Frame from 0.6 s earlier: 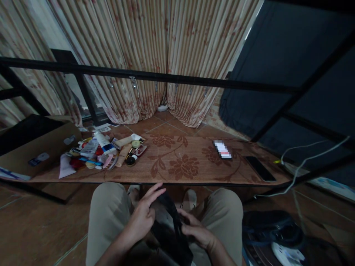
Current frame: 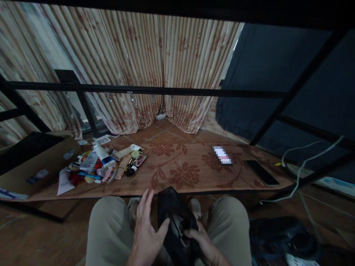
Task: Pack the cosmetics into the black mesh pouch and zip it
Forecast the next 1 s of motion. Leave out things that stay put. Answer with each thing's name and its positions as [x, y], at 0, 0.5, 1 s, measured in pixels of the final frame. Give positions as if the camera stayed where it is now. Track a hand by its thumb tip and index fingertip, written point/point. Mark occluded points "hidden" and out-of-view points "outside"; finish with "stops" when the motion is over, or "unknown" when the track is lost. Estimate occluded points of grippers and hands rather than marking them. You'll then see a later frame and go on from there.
black mesh pouch: [176, 224] [165, 220] [169, 206]
left hand: [163, 217]/[153, 192] [162, 226]/[157, 207] [147, 220]/[151, 205]
right hand: [186, 233]/[183, 227] [168, 233]/[165, 222] [186, 211]/[185, 204]

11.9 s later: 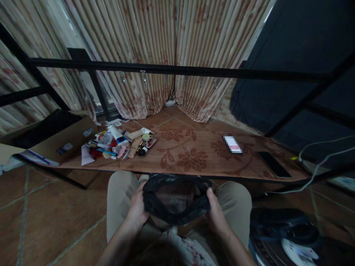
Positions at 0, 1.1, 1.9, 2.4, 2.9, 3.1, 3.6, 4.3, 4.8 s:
black mesh pouch: [177, 198] [177, 140] [175, 151] [178, 148] [175, 147] [175, 146] [174, 144] [175, 141] [172, 142]
left hand: [153, 185]/[152, 186] [168, 132]/[166, 128] [164, 140]/[170, 134] [170, 149]/[169, 133] [162, 144]/[167, 136] [163, 144]/[167, 135] [161, 142]/[166, 134] [171, 142]/[173, 137] [170, 144]/[168, 147]
right hand: [207, 189]/[197, 180] [186, 138]/[185, 140] [176, 145]/[179, 132] [185, 141]/[183, 131] [188, 140]/[183, 135] [184, 137]/[180, 135] [171, 148]/[171, 147] [179, 151]/[171, 149] [176, 148]/[172, 147]

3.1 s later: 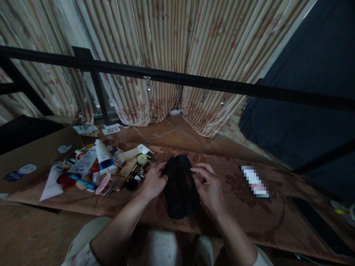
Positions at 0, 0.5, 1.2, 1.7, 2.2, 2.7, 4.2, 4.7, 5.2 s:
black mesh pouch: [181, 186] [180, 182] [183, 180] [178, 180] [178, 178] [179, 175] [182, 173] [180, 172] [176, 174]
left hand: [164, 177]/[171, 164] [161, 174]/[170, 162] [177, 185]/[181, 175] [174, 184]/[171, 187] [178, 188]/[170, 195] [176, 180]/[174, 186] unknown
right hand: [196, 175]/[190, 171] [177, 193]/[175, 188] [187, 195]/[175, 191] [182, 190]/[177, 188] [176, 195]/[174, 199] [173, 197]/[175, 199] [173, 193]/[176, 195] [170, 192]/[173, 184] [161, 211]/[163, 187]

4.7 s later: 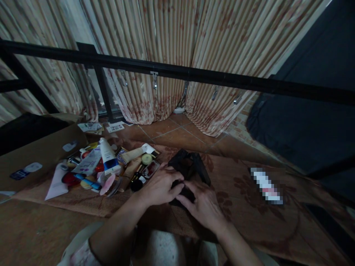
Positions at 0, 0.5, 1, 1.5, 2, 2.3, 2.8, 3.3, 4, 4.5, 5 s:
round pink compact: [108, 185] [108, 185] [108, 185] [108, 185] [108, 185] [108, 185] hidden hidden hidden [138, 169] [132, 166]
left hand: [182, 186]/[185, 184] [185, 192]/[187, 192] [177, 185]/[179, 186] [174, 173]/[177, 170] [118, 154]/[111, 147] [113, 156]/[109, 152] [122, 189]/[113, 181] [119, 188]/[116, 177] [134, 169]/[141, 158] [130, 174]/[136, 165] [155, 153]/[154, 146]
right hand: [178, 196]/[181, 187] [170, 218]/[173, 193] [172, 200]/[179, 179] [186, 195]/[182, 189] [186, 196]/[183, 190] [185, 196]/[182, 189] [185, 196]/[181, 190] [185, 196]/[183, 190] [185, 196]/[182, 189] [185, 196]/[182, 190] [188, 198]/[180, 189]

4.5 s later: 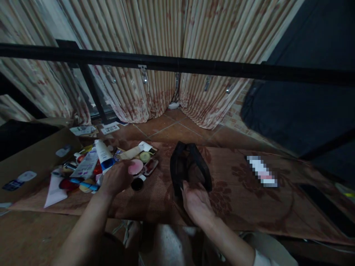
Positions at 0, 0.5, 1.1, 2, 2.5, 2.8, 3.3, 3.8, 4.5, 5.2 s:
white bottle with gold cap: [146, 147] [146, 147] [158, 143] [167, 150] [172, 154] [172, 161] [166, 158] stops
left hand: [129, 173]/[134, 164] [152, 150]/[150, 144] [161, 150]/[157, 137] [149, 141]/[170, 137] [172, 157]/[174, 147] [172, 153]/[178, 156] [168, 152]/[171, 154] [169, 155]/[172, 155] [167, 153]/[170, 155] [161, 150]/[167, 155]
right hand: [186, 189]/[182, 183] [188, 191]/[180, 183] [189, 192]/[178, 183] [188, 192]/[180, 189] [186, 191]/[179, 188] [185, 191]/[178, 191] [183, 191]/[178, 193] [182, 192]/[175, 193] stops

